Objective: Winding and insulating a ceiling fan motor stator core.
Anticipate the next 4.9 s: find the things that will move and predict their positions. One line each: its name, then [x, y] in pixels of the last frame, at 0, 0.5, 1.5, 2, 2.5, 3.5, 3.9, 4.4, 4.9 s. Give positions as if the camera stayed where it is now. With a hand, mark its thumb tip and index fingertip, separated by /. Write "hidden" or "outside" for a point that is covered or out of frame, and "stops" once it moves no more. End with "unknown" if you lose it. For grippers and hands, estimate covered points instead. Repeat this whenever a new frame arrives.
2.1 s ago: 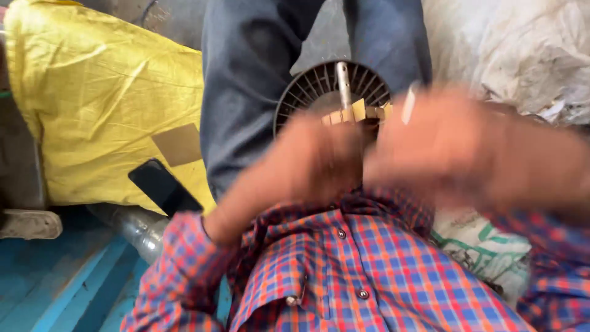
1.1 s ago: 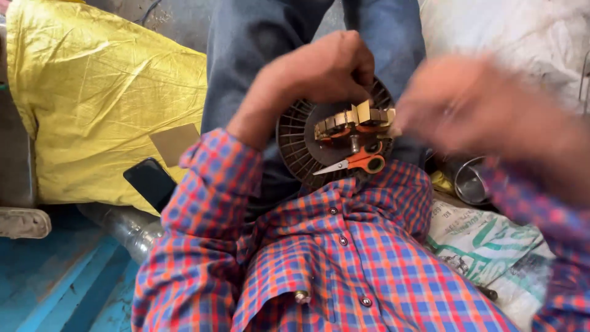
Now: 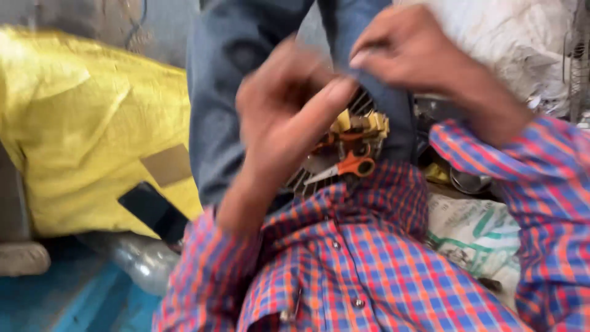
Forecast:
fan motor stator with metal shaft: [351, 126] [349, 125] [349, 130] [348, 124] [348, 117] [356, 113] [356, 118] [349, 120] [354, 115]
thin copper wire: hidden hidden [380, 62] [377, 103] [372, 128] [367, 168] [369, 142] [370, 111] [371, 81]
left hand: [350, 89]/[333, 89] [353, 170]/[350, 161] [362, 83]/[350, 72] [359, 96]/[356, 87] [358, 91]/[358, 80] [349, 136]/[340, 71] [358, 148]/[354, 142] [346, 101]/[347, 86] [353, 125]/[340, 72]
right hand: [371, 51]/[368, 42] [367, 101]/[362, 95] [401, 49]/[406, 41] [401, 131]/[403, 121] [391, 163]/[392, 157] [402, 213]/[380, 196] [411, 99]/[408, 88] [377, 167]/[381, 166] [384, 57]/[383, 44]

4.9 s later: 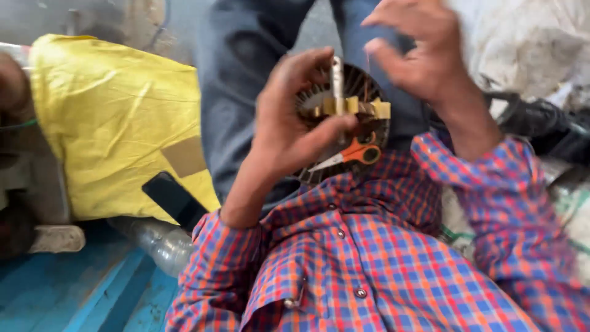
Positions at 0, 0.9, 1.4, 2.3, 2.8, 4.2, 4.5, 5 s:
fan motor stator with metal shaft: [346, 110] [346, 115] [344, 101] [361, 101] [335, 111] [355, 95] [350, 100] [350, 100]
thin copper wire: [367, 74] [353, 64] [353, 64] [360, 89] [364, 101] hidden hidden hidden
left hand: [348, 120]/[329, 68] [350, 137]/[325, 72] [353, 127]/[338, 66] [351, 115]/[351, 99] [347, 81]/[339, 71] [357, 117]/[366, 97] [372, 56]/[358, 46] [366, 87]/[359, 77]
right hand: [378, 49]/[376, 36] [369, 132]/[372, 115] [373, 121]/[385, 87] [375, 104]/[340, 71] [372, 117]/[391, 117] [382, 123]/[385, 118] [387, 38]/[389, 44] [367, 49]/[368, 45]

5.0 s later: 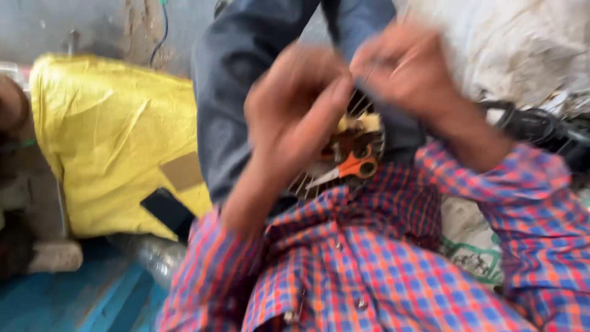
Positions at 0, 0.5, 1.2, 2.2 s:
fan motor stator with metal shaft: [348, 126] [344, 115] [358, 112] [345, 118]
left hand: [365, 101]/[358, 91] [354, 132]/[352, 119] [371, 73]/[360, 63] [347, 139]/[352, 123]
right hand: [367, 61]/[369, 56] [370, 94]/[371, 88] [361, 75]/[365, 67] [377, 91]/[382, 80]

